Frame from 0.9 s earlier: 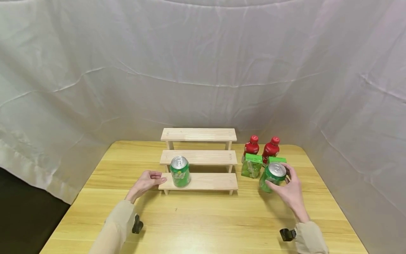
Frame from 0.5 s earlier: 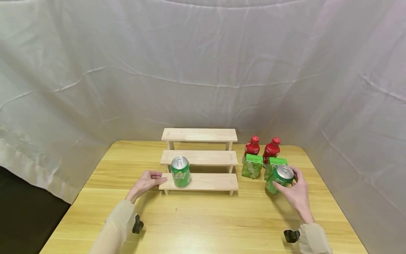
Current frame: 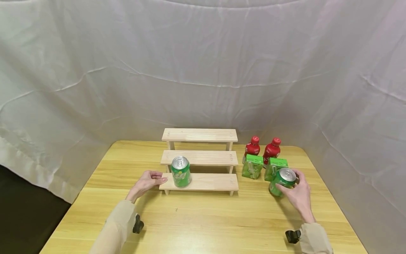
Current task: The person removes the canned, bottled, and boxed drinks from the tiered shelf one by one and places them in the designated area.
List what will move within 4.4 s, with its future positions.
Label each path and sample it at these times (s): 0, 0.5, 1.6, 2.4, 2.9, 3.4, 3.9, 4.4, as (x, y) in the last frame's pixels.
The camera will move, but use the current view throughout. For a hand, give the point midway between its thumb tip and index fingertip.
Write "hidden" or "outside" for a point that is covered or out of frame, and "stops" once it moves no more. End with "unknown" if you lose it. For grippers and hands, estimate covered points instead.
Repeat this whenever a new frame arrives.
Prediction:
right hand: (285, 178) (286, 179) (257, 164) (216, 167) (194, 167) (185, 167) (181, 167) (181, 167)

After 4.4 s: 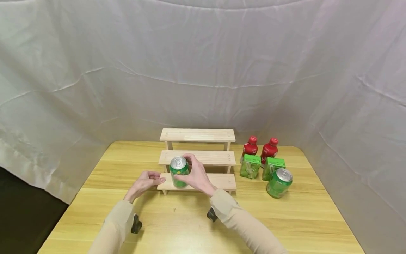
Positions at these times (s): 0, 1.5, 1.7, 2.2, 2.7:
green soda can: (180, 172) (237, 167) (245, 168) (255, 177) (255, 180)
right hand: (179, 167) (240, 161) (249, 162) (258, 172) (258, 176)

